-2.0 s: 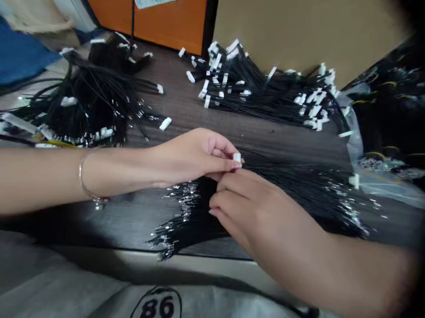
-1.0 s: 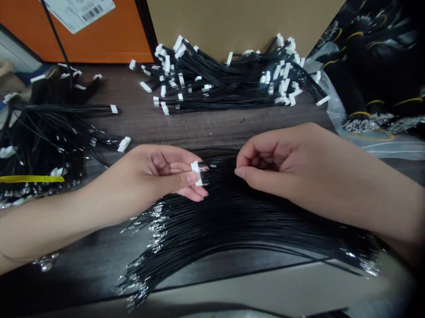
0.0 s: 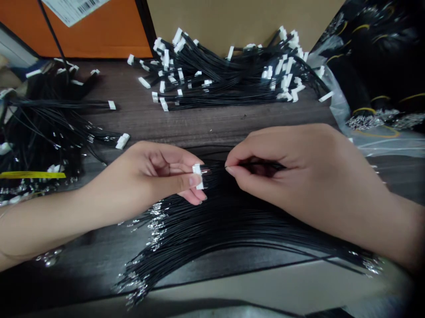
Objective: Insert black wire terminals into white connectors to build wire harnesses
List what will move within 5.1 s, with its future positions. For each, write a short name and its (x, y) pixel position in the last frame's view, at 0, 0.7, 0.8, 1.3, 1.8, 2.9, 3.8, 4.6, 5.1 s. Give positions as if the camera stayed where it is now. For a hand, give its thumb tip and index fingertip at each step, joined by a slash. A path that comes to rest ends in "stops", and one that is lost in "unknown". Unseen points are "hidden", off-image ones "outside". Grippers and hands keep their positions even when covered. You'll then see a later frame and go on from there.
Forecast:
small bunch of black terminal wires: (259, 166) (247, 173) (244, 174) (247, 170) (246, 172) hidden hidden hidden hidden
small bunch of black terminal wires: hidden hidden hidden hidden hidden hidden (279, 223) (265, 170) (261, 163)
left hand: (207, 178)/(210, 176) (206, 181)/(210, 181) (205, 181)/(211, 181) (210, 182)/(212, 180) (208, 182)/(209, 185) (204, 176)/(200, 180) (207, 173)/(205, 168) stops
right hand: (240, 168)/(232, 180) (224, 173)/(224, 178) (220, 174)/(223, 181) (223, 173)/(222, 186) (219, 174)/(221, 186) (179, 275)/(175, 299) (242, 158)/(239, 168) (231, 166)/(236, 173) (228, 163)/(231, 178)

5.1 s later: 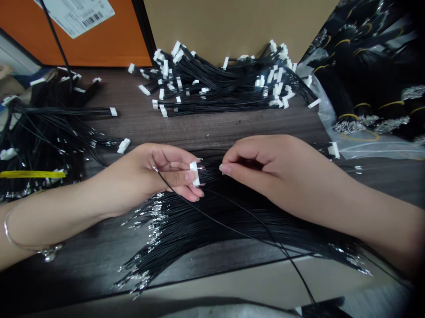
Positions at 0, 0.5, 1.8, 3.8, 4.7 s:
white connector with black wires: (195, 174) (196, 174) (181, 153) (182, 160) (180, 168)
small bunch of black terminal wires: (252, 165) (264, 154) hidden hidden hidden
left hand: (204, 178)/(205, 170) (205, 176)/(205, 171) (185, 159)/(187, 158) (197, 153)/(185, 180) (198, 161)/(184, 190)
right hand: (224, 166)/(226, 180) (230, 160)/(232, 171) (300, 170)/(285, 165) (193, 280)/(198, 306) (173, 265)/(170, 269)

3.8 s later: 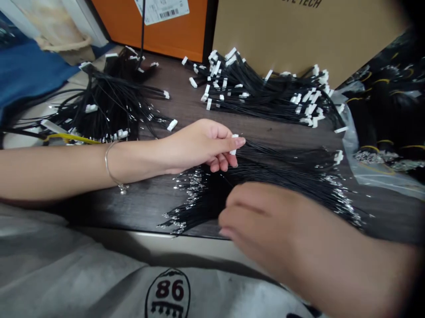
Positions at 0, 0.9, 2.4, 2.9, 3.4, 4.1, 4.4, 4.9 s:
white connector with black wires: (234, 144) (233, 149) hidden (235, 143) (241, 159) (239, 163) stops
small bunch of black terminal wires: hidden hidden (234, 177) (373, 118) (290, 170) (278, 175) (275, 176) (275, 176)
left hand: (245, 142)/(236, 158) (248, 147)/(236, 165) (241, 146)/(230, 159) (246, 147)/(244, 148) (250, 166)/(250, 159) (240, 167)/(253, 161) stops
right hand: (229, 229)/(232, 245) (206, 222)/(200, 225) (201, 176)/(204, 183) (337, 116)/(315, 125) (269, 169)/(269, 181) (259, 172)/(261, 184) (257, 177)/(258, 189) (257, 172)/(257, 183)

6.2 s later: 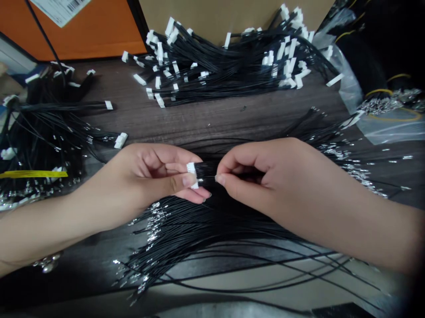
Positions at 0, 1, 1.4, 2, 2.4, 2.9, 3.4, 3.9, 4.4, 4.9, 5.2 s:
white connector with black wires: (193, 175) (189, 177) (187, 176) (190, 175) (187, 177) (188, 169) (174, 141) (193, 186) (197, 187) (194, 188) (198, 195)
small bunch of black terminal wires: hidden hidden hidden hidden (245, 316) (255, 216) hidden (266, 193) (260, 192) (242, 199) hidden
left hand: (202, 177)/(207, 169) (200, 181)/(200, 182) (198, 177)/(196, 177) (200, 166)/(206, 176) (199, 178)/(201, 173) (199, 169)/(203, 168) (185, 138)/(187, 145) (206, 189)/(213, 175) (206, 189)/(213, 182) (208, 188)/(209, 188) (203, 199)/(212, 189)
right hand: (226, 177)/(224, 192) (175, 277)/(182, 269) (171, 282)/(171, 303) unknown

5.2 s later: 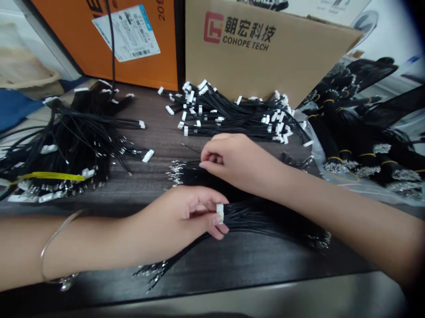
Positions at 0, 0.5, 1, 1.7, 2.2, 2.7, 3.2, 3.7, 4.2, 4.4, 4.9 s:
small bunch of black terminal wires: hidden (209, 153) (230, 171) (268, 205) (269, 204) (263, 210) (252, 212) hidden hidden hidden hidden
single black terminal wire: hidden hidden hidden hidden hidden hidden hidden hidden (209, 159) (228, 164) (271, 212)
left hand: (223, 217)/(231, 209) (223, 221)/(231, 212) (226, 209)/(230, 203) (224, 210)/(231, 202) (224, 209)/(232, 203) (223, 211)/(232, 204) (226, 214)/(236, 216) (222, 215)/(232, 214) (219, 222)/(233, 217) (226, 216)/(231, 208) (223, 211)/(232, 207)
right hand: (207, 164)/(207, 167) (199, 152)/(201, 159) unknown

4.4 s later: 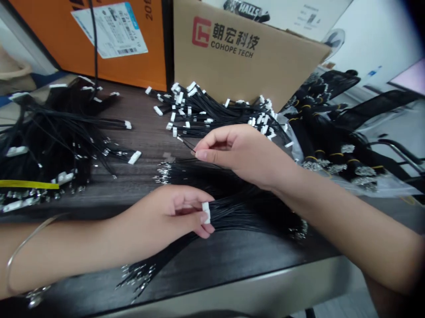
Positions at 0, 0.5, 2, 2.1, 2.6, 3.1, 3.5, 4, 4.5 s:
single black terminal wire: (216, 165) (255, 209) hidden hidden hidden hidden hidden hidden hidden
single black terminal wire: (213, 157) (213, 157) (221, 157) (242, 184) (232, 207) (230, 204) (226, 208) hidden hidden
right hand: (196, 155)/(199, 159) (242, 205)/(241, 216) (216, 159)/(213, 163) (232, 183)/(233, 186) (239, 203)/(240, 212) (238, 202)/(240, 213) (230, 206)/(231, 215) (217, 154)/(217, 154) (188, 154)/(190, 158)

